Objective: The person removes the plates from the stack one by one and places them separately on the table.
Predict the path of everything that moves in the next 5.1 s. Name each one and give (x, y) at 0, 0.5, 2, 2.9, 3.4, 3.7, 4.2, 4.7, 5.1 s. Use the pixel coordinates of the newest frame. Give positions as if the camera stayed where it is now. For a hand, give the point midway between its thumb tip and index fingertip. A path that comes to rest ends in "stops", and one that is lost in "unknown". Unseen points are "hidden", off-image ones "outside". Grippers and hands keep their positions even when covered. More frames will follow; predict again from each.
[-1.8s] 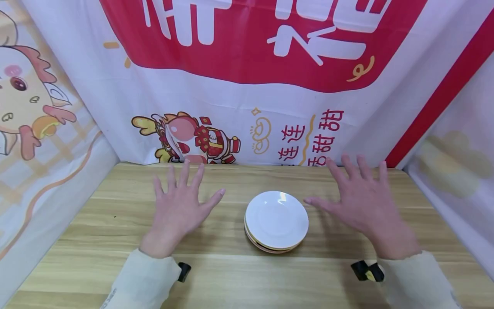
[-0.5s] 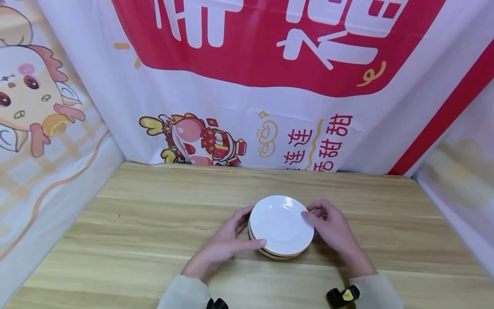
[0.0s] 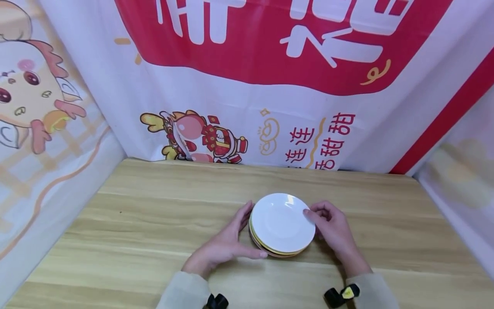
white plate: (283, 222) (283, 223) (282, 222) (281, 220) (281, 221) (281, 221) (283, 220) (288, 219) (294, 218)
right hand: (303, 208) (304, 209) (304, 212) (302, 211) (302, 211) (302, 211) (303, 209) (307, 207) (314, 205)

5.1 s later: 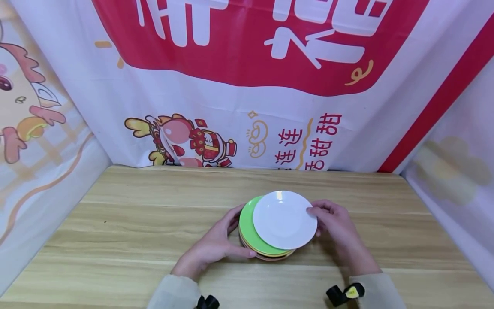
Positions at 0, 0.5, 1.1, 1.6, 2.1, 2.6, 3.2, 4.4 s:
white plate: (285, 220) (286, 219) (286, 219) (286, 219) (286, 219) (289, 214) (299, 202) (339, 192)
right hand: (304, 206) (305, 206) (305, 205) (306, 205) (305, 208) (309, 205) (319, 197) (355, 199)

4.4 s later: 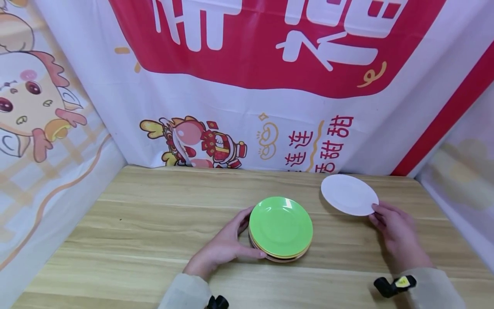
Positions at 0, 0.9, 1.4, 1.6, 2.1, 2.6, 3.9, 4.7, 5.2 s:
white plate: (350, 195) (368, 197) (377, 194) (381, 194) (387, 195) stops
right hand: (367, 202) (387, 205) (395, 205) (397, 205) (405, 204) (409, 208) (406, 212) (415, 211) (401, 196)

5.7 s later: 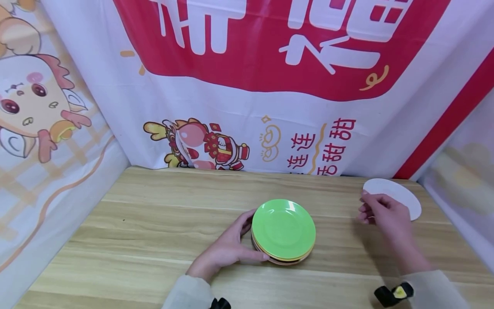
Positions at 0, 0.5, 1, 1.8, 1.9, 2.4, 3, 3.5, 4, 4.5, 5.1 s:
right hand: (355, 196) (328, 202) (308, 211) (303, 217) stops

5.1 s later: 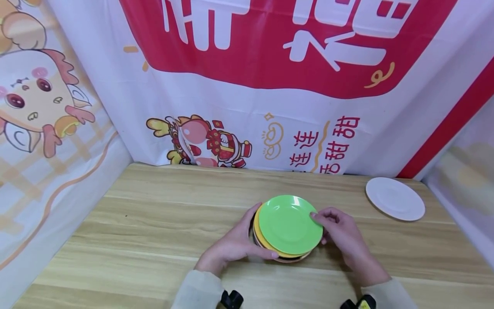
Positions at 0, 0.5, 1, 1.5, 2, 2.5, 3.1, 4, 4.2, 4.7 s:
green plate: (291, 224) (295, 224) (296, 223) (296, 221) (298, 219) (299, 217) (301, 214) (306, 207) (307, 207) (318, 200)
right hand: (308, 215) (312, 214) (315, 214) (315, 212) (317, 211) (319, 209) (320, 208) (325, 205) (326, 204) (338, 201)

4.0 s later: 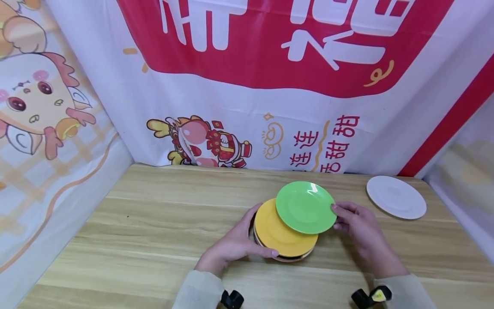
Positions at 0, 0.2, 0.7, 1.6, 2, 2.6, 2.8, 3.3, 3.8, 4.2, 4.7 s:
green plate: (306, 207) (307, 206) (318, 199) (335, 194) (339, 194) (342, 194) stops
right hand: (326, 204) (326, 204) (338, 200) (353, 199) (357, 199) (360, 201) (360, 200) (360, 199) (362, 201) stops

